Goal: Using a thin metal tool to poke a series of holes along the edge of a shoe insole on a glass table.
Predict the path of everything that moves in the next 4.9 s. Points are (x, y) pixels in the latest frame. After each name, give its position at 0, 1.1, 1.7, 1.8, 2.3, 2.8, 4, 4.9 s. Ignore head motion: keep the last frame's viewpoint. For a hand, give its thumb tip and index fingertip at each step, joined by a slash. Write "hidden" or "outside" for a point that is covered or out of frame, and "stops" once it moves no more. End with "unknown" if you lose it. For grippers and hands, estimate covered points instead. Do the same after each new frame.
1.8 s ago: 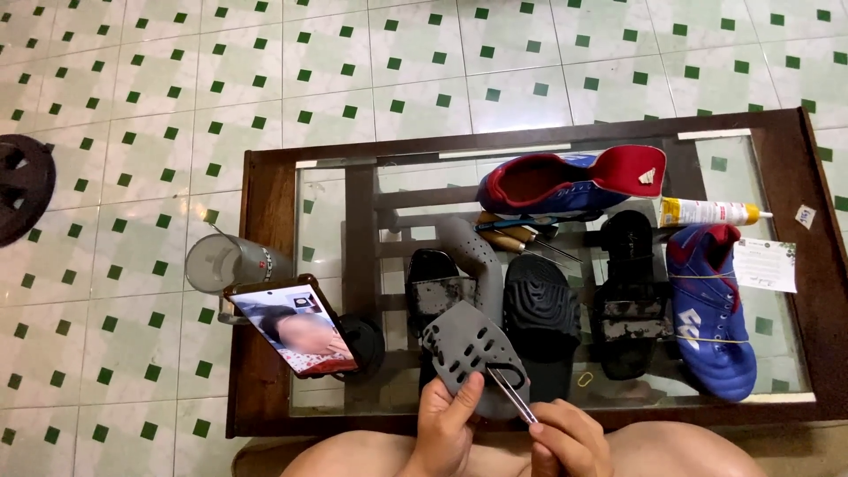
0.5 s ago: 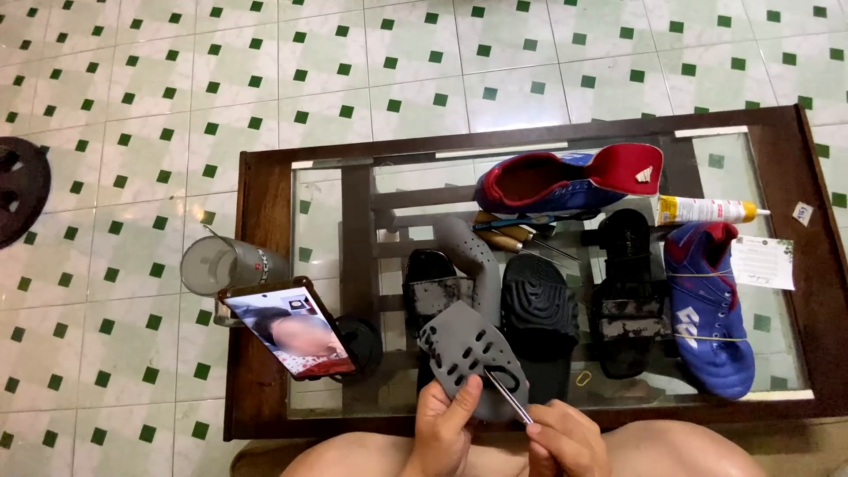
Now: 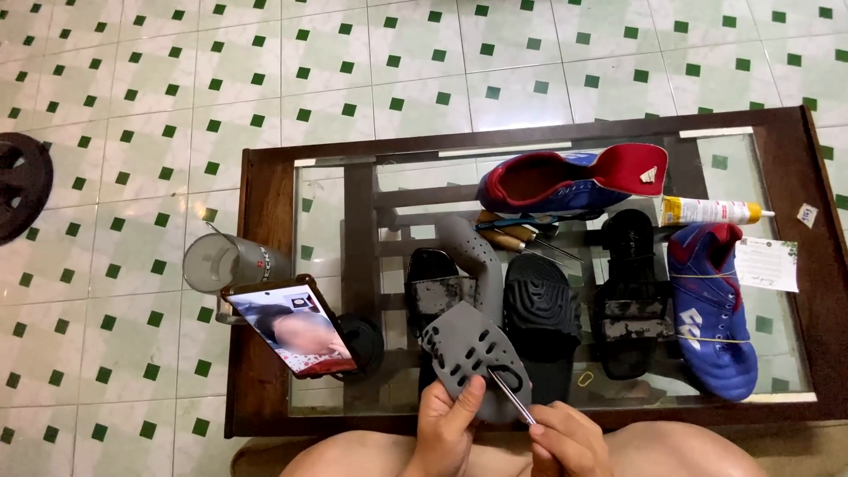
long metal tweezers: (523, 411) (526, 415) (525, 412) (525, 412) (531, 414) (532, 416) (528, 413) (594, 402)
left hand: (476, 376)/(486, 354) (480, 376)/(499, 365) (479, 379)/(491, 373) (479, 379)/(494, 370) (479, 378)/(493, 367) (480, 375)/(501, 368) stops
right hand: (543, 445)/(535, 428) (546, 448)/(538, 429) (543, 443)/(536, 426) (545, 444)/(536, 428) (552, 447)/(542, 430) (551, 447)/(543, 433) (549, 441)/(540, 427) (615, 423)/(595, 410)

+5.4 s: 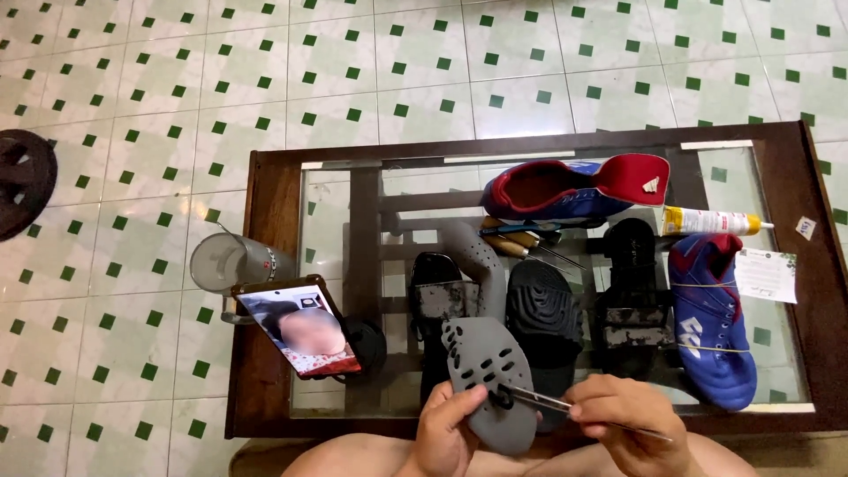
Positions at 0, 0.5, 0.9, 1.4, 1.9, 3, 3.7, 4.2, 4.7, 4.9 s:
left hand: (480, 383)/(507, 380) (482, 384)/(503, 367) (481, 386)/(500, 371) (483, 387)/(501, 378) (488, 391)/(473, 415) (486, 388)/(499, 390) (483, 387)/(501, 366) (485, 388)/(504, 369) (484, 390)/(496, 382) (484, 390)/(503, 375)

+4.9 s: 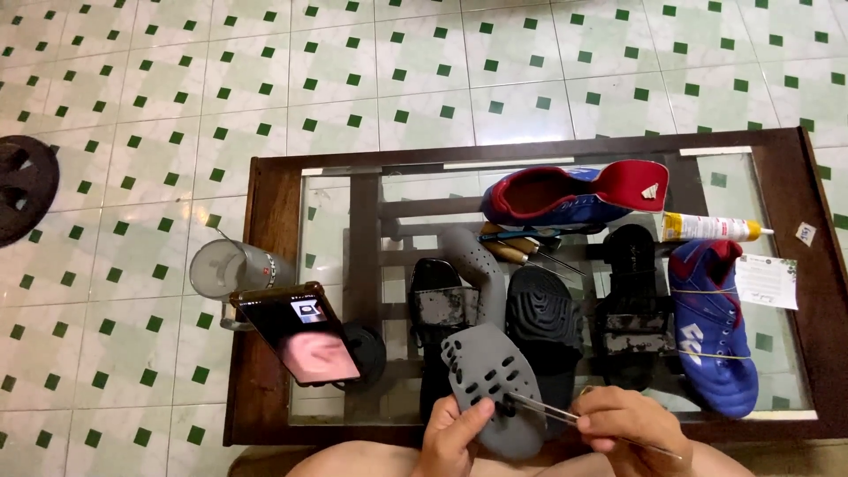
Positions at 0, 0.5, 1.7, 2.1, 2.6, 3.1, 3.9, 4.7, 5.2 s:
left hand: (485, 397)/(504, 381) (487, 396)/(504, 385) (488, 396)/(498, 402) (488, 396)/(506, 389) (486, 396)/(505, 380) (486, 397)/(505, 390) (487, 393)/(503, 378) stops
right hand: (596, 431)/(580, 424) (581, 429)/(571, 426) (604, 436)/(586, 423) (593, 429)/(582, 430) (601, 437)/(584, 426) (611, 443)/(578, 431) (593, 445)/(583, 437) (608, 448)/(593, 432) (619, 446)/(600, 433)

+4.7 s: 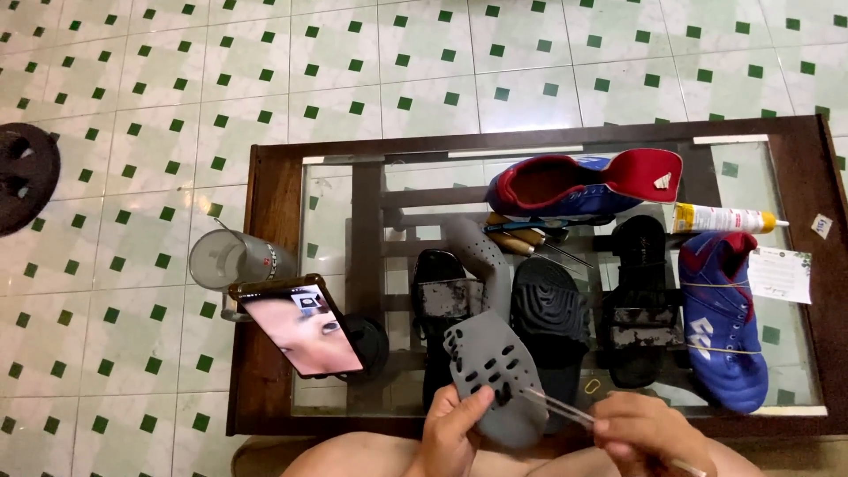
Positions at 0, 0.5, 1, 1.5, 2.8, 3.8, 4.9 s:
long metal tweezers: (602, 425) (604, 424) (571, 449) (601, 429) (586, 439) (574, 441) (638, 406)
left hand: (486, 385)/(505, 376) (490, 389)/(507, 374) (492, 389)/(512, 380) (492, 395)/(505, 402) (495, 395)/(515, 386) (492, 387)/(512, 375) (505, 388)/(505, 392)
right hand: (614, 444)/(599, 428) (626, 444)/(606, 430) outside/(566, 465) (622, 446)/(601, 429) (600, 463)/(588, 445) (591, 459)/(586, 459) (727, 428)/(670, 407)

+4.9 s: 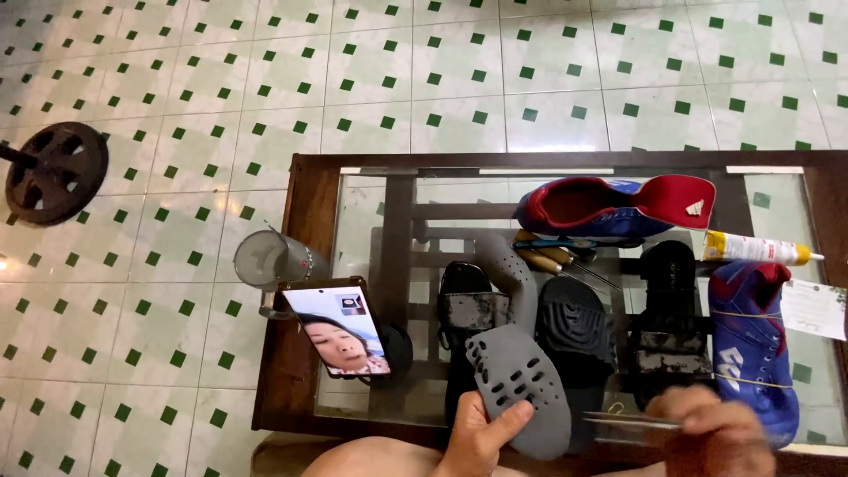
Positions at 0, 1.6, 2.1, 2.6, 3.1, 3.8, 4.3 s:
grey perforated insole: (519, 388) (519, 382) (490, 360) (469, 355) (475, 354) (489, 355) (490, 357)
long metal tweezers: (662, 425) (603, 409) hidden hidden hidden (588, 404) (591, 441)
black shoelace: hidden (572, 417) (639, 364) (692, 366) (759, 368) (592, 339) (525, 462)
left hand: (528, 398)/(528, 402) (526, 389)/(536, 380) (496, 365)/(505, 357) (479, 362)/(485, 352) (480, 364)/(481, 353) (484, 373)/(513, 353) (492, 369)/(507, 371)
right hand: (754, 454)/(696, 429) (577, 407)/(575, 419) (757, 371)/(759, 368) unknown

